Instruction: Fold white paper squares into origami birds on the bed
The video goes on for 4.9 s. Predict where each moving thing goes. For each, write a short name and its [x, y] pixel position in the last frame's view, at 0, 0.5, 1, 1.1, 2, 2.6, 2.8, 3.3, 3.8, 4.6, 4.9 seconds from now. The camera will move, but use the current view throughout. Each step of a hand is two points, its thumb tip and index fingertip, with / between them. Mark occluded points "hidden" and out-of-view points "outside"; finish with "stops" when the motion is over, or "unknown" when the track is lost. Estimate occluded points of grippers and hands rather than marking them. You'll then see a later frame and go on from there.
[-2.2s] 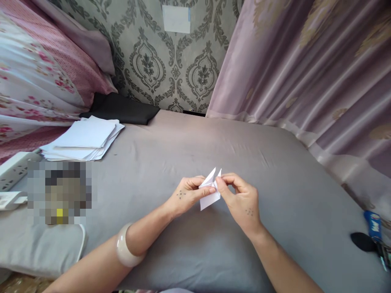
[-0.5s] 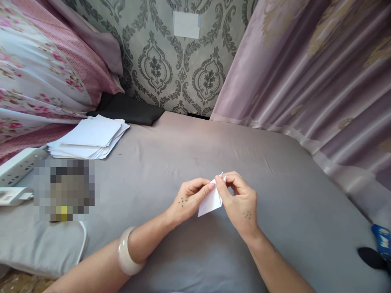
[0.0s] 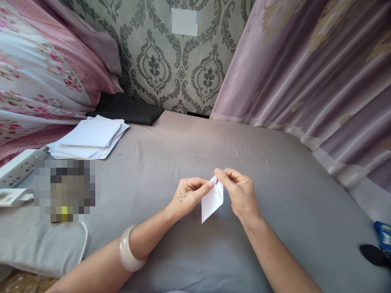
white origami paper bird: [213, 199] [211, 206] [206, 192] [206, 192] [208, 186] stops
left hand: [215, 184]/[215, 192] [217, 188]/[212, 199] [208, 176]/[206, 187] [208, 176]/[206, 188] [198, 186]/[208, 185] [198, 187]/[205, 185] [199, 187]/[205, 184] [202, 182]/[202, 185] [203, 180]/[202, 185] [202, 183]/[207, 186] [191, 188]/[200, 186]
right hand: [217, 170]/[218, 181] [211, 171]/[210, 183] [208, 182]/[210, 191] [208, 182]/[211, 192] [214, 185]/[212, 182] [216, 190]/[211, 186] [216, 188]/[211, 187] [216, 187]/[212, 187] [216, 184]/[213, 187] [216, 187]/[208, 184] [219, 193]/[207, 183]

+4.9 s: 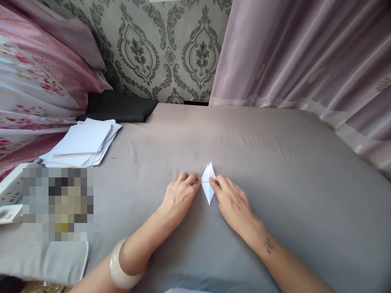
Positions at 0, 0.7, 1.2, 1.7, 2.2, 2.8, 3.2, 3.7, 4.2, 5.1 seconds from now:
white origami paper bird: [208, 183] [211, 183] [212, 185] [209, 179] [208, 173] [214, 187] [213, 189] [214, 186] [213, 188] [214, 180]
left hand: [191, 187]/[201, 183] [211, 188]/[211, 182] [214, 184]/[212, 171] [216, 193]/[211, 179] [205, 174]/[207, 172] [213, 181]/[212, 183] [201, 190]/[211, 188] [206, 188]/[208, 187] [208, 193]/[210, 187] [206, 183]/[205, 188]
right hand: [222, 191]/[209, 180] [229, 191]/[215, 181] [227, 191]/[216, 185] [223, 191]/[210, 181] [222, 186]/[220, 171] [222, 182]/[221, 180] [223, 187]/[218, 187] [223, 196]/[216, 190] [226, 194]/[213, 189] [222, 185]/[220, 190]

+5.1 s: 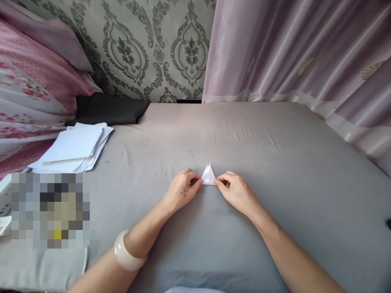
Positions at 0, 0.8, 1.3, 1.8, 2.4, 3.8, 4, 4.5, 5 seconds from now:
left hand: [202, 180]/[201, 185] [202, 181]/[200, 186] [201, 182]/[199, 184] [204, 195]/[209, 186] [192, 191]/[199, 194] [197, 174]/[201, 173] [202, 175]/[201, 175] [184, 172]/[191, 162] [191, 173]/[202, 163]
right hand: [217, 181]/[216, 186] [215, 181]/[217, 188] [217, 181]/[220, 187] [218, 193]/[208, 185] [226, 191]/[215, 185] [220, 190]/[205, 186] [217, 192]/[203, 191] [221, 177]/[216, 170] [210, 174]/[207, 168]

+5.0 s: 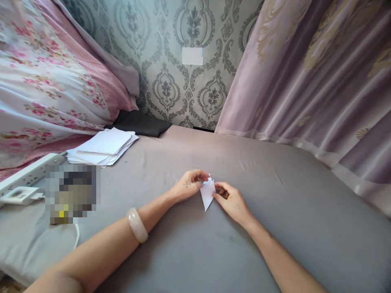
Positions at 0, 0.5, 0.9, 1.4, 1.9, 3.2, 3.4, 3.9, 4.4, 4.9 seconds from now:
left hand: [198, 187]/[209, 180] [199, 183]/[206, 175] [193, 177]/[199, 171] [205, 195]/[208, 190] [208, 191]/[207, 189] [211, 188]/[213, 191] [210, 189]/[213, 192] [211, 190]/[214, 193] [214, 191]/[216, 194] [214, 190]/[216, 194]
right hand: [215, 193]/[212, 186] [219, 190]/[218, 190] [217, 193]/[215, 194] [229, 189]/[224, 184] [230, 194]/[223, 188] [213, 185]/[213, 189] [214, 186]/[214, 191] [217, 185]/[217, 192] [216, 187]/[217, 193] [216, 189]/[220, 193]

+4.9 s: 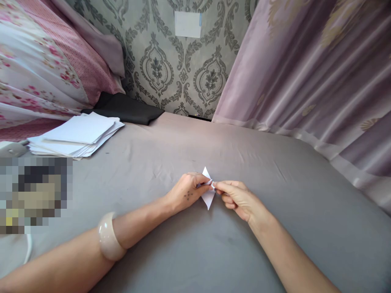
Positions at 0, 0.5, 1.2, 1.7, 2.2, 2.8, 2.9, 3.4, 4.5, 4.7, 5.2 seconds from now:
white origami paper bird: [208, 189] [208, 187] [207, 189] [208, 189] [209, 184] [211, 174] [209, 174] [210, 185] [210, 188] stops
left hand: [211, 186]/[213, 190] [212, 187]/[215, 191] [210, 183]/[212, 188] [211, 184]/[210, 185] [200, 185]/[204, 178] [195, 177]/[202, 174] [192, 172]/[199, 171] [200, 179]/[203, 181] [214, 182]/[214, 182] [213, 182]/[214, 182] [214, 181]/[217, 184]
right hand: [213, 185]/[218, 190] [214, 187]/[218, 192] [218, 186]/[216, 183] [218, 184]/[215, 187] [219, 189]/[217, 190] [225, 183]/[218, 182] [226, 183]/[218, 180] [223, 190]/[216, 182] [223, 186]/[218, 183] [222, 185]/[217, 183] [215, 178]/[217, 187]

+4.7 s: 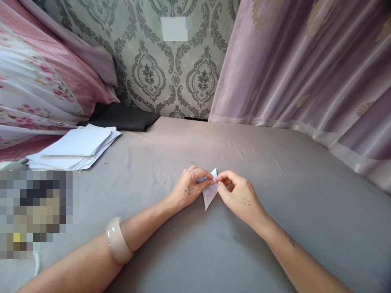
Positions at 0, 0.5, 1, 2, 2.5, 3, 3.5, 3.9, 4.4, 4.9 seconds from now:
white origami paper bird: [211, 189] [210, 190] [211, 190] [211, 190] [212, 189] [209, 186] [208, 185] [259, 158] [278, 157] [297, 156]
left hand: [214, 182]/[215, 181] [214, 181]/[217, 184] [214, 182]/[218, 183] [216, 183]/[219, 186] [216, 184]/[220, 188] [213, 179]/[217, 179] [189, 168]/[193, 158] [194, 168]/[194, 165] [198, 171]/[196, 167] [199, 171]/[196, 167]
right hand: [222, 184]/[217, 182] [214, 177]/[217, 186] [216, 179]/[217, 185] [218, 183]/[220, 188] [219, 185]/[224, 190] [216, 190]/[215, 188] [216, 190]/[215, 195] [265, 164]/[262, 168] unknown

